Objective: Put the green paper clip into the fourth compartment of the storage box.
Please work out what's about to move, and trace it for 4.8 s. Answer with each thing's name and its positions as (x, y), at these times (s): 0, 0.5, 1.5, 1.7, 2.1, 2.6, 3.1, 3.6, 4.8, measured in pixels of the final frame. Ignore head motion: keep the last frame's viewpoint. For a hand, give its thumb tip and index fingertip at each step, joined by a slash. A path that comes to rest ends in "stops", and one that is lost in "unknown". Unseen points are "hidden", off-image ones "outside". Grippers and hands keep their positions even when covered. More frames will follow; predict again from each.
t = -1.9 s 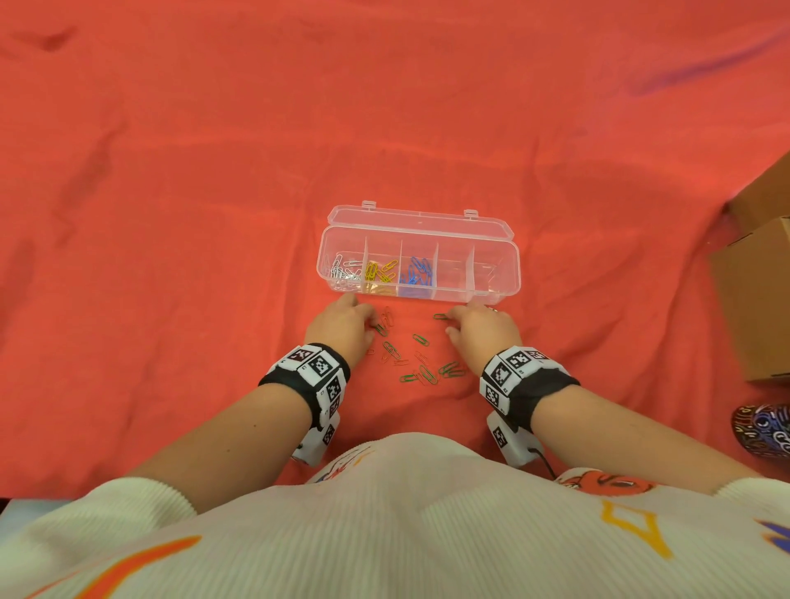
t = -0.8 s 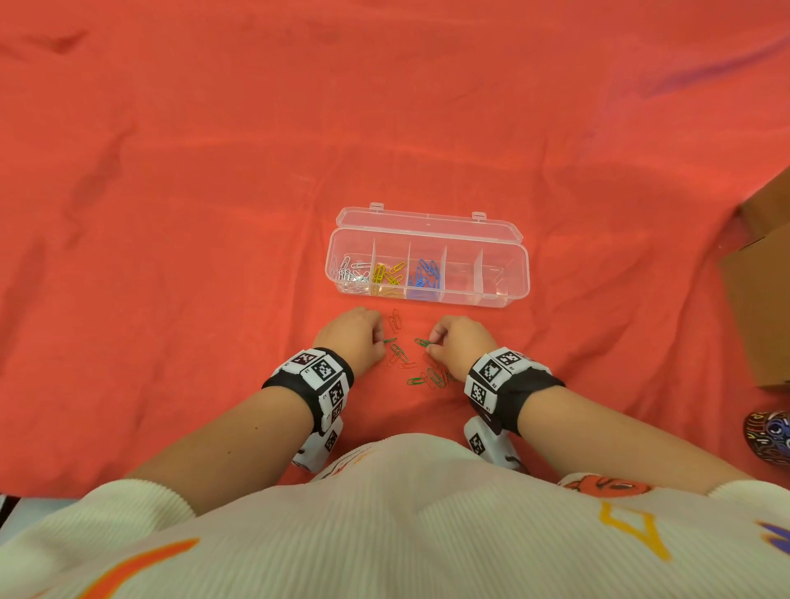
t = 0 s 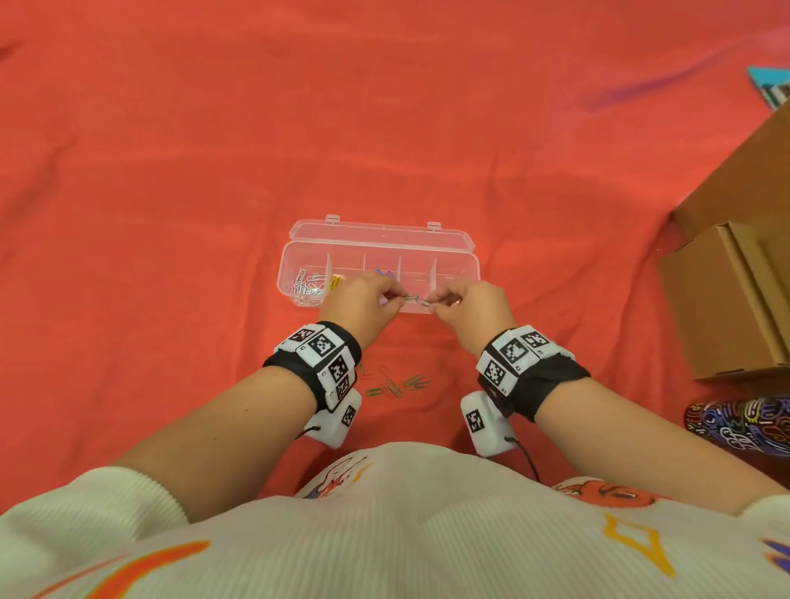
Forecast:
green paper clip: (356, 363) (356, 363) (356, 363) (356, 358) (358, 360) (365, 358) (411, 288) hidden hidden
green paper clip: (415, 382) (415, 382) (414, 382) (415, 382) (408, 365) (410, 329) (422, 291) (420, 295) hidden
left hand: (402, 295)/(406, 292) (405, 284)/(414, 279) (353, 371)/(359, 357) (329, 364)/(352, 359) (355, 362)/(352, 353) (359, 362)/(362, 360) (404, 285)/(413, 282) (411, 283)/(417, 279) (309, 382)/(297, 373)
right hand: (433, 304)/(428, 298) (435, 283)/(426, 281) (415, 392)/(418, 379) (419, 390)/(416, 383) (406, 373)/(413, 367) (410, 334)/(411, 330) (429, 291)/(433, 290) (426, 283)/(430, 293) (400, 381)/(402, 378)

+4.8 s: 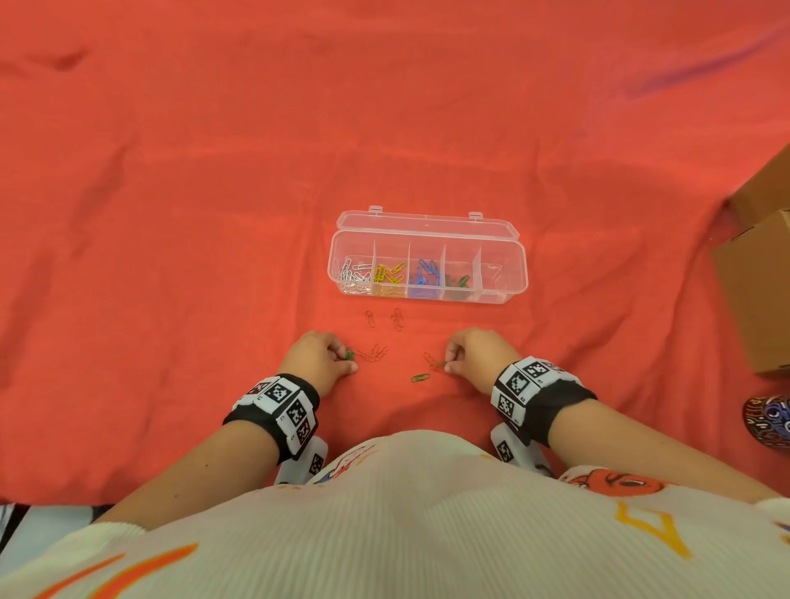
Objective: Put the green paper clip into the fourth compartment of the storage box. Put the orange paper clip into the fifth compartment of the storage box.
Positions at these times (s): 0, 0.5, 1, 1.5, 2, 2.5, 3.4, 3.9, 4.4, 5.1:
green paper clip: (349, 354) (354, 359) (359, 361) (432, 301) (461, 267) hidden hidden hidden hidden hidden
green paper clip: (420, 377) (417, 378) (419, 383) (462, 301) (472, 272) hidden hidden hidden hidden hidden
orange paper clip: (377, 353) (377, 353) (377, 353) (377, 353) (377, 353) (377, 353) (377, 353) (381, 360) (386, 363) (487, 264)
orange paper clip: (477, 366) (477, 366) (477, 366) (477, 366) (477, 366) (477, 366) (477, 366) (454, 368) (461, 367) (523, 272)
left hand: (357, 367)/(345, 358) (356, 368)/(351, 363) (356, 369)/(362, 360) (435, 309)/(433, 300) (457, 267)/(458, 262) (445, 272)/(450, 268) (379, 360)/(374, 355) (371, 364)/(365, 350) (379, 363)/(377, 360) (484, 274)/(486, 268)
right hand: (446, 367)/(447, 364) (426, 381)/(419, 371) (428, 388)/(427, 385) (467, 306)/(468, 300) (485, 270)/(474, 266) (485, 287)/(471, 285) (464, 366)/(467, 359) (457, 371)/(458, 369) (462, 374)/(463, 371) (511, 284)/(517, 281)

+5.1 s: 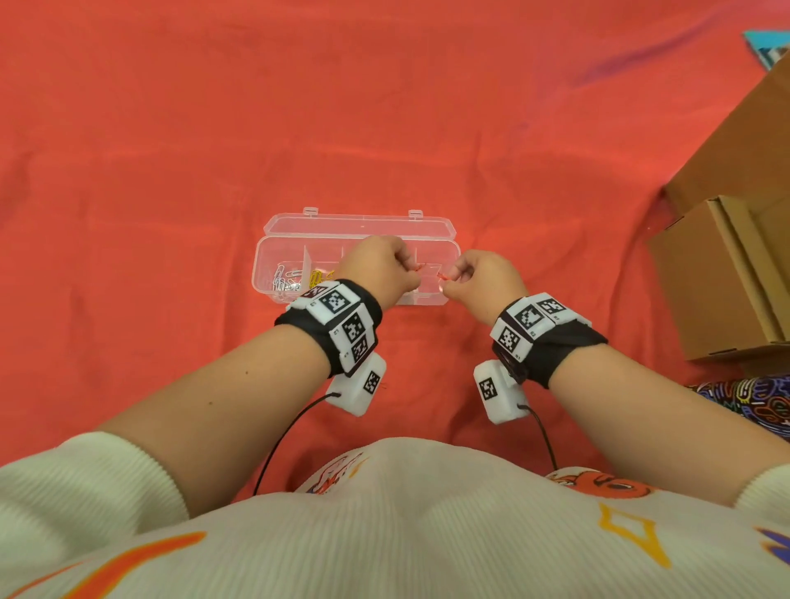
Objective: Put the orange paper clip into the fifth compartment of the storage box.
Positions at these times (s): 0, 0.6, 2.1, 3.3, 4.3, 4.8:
orange paper clip: (418, 267) (437, 272) hidden hidden hidden hidden
orange paper clip: (302, 328) (302, 328) (302, 328) (305, 331) (420, 284) (434, 267)
orange paper clip: hidden hidden (367, 368) (376, 374) (443, 278) (446, 270)
left hand: (413, 278)/(415, 272) (417, 269)/(430, 268) (313, 348)/(312, 325) (306, 342)/(304, 331) (412, 289)/(418, 282) (417, 268)/(432, 263)
right hand: (444, 287)/(449, 283) (446, 281)/(456, 280) (371, 376)/(375, 377) (377, 377)/(378, 372) (445, 279)/(449, 279) (450, 264)/(448, 274)

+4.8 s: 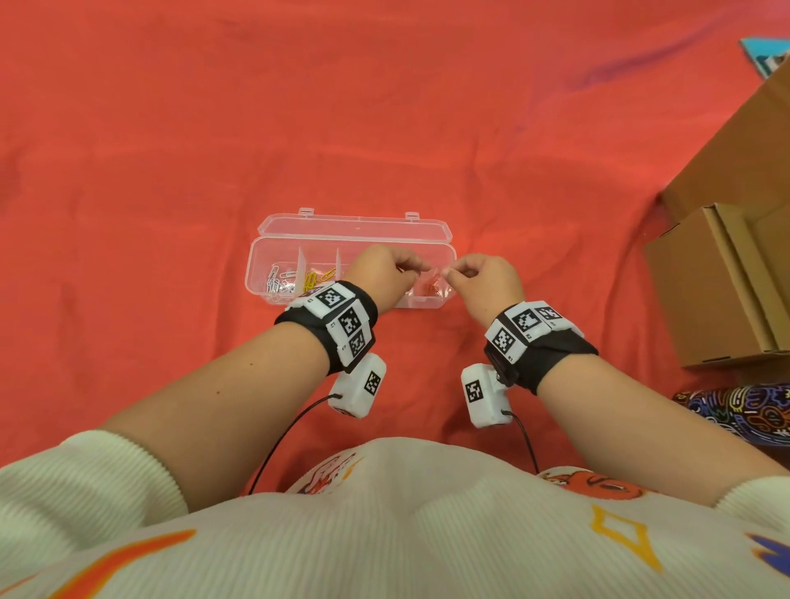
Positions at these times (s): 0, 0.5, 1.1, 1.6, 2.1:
orange paper clip: (331, 327) (331, 327) (320, 343) (363, 316) (411, 286)
left hand: (412, 272)/(428, 267) (309, 341)/(326, 320) (321, 359)/(312, 344) (317, 358)/(321, 350) (404, 286)/(406, 281)
right hand: (445, 268)/(443, 278) (366, 346)/(347, 324) (354, 348)/(360, 338) (371, 347)/(369, 348) (429, 304)/(416, 300)

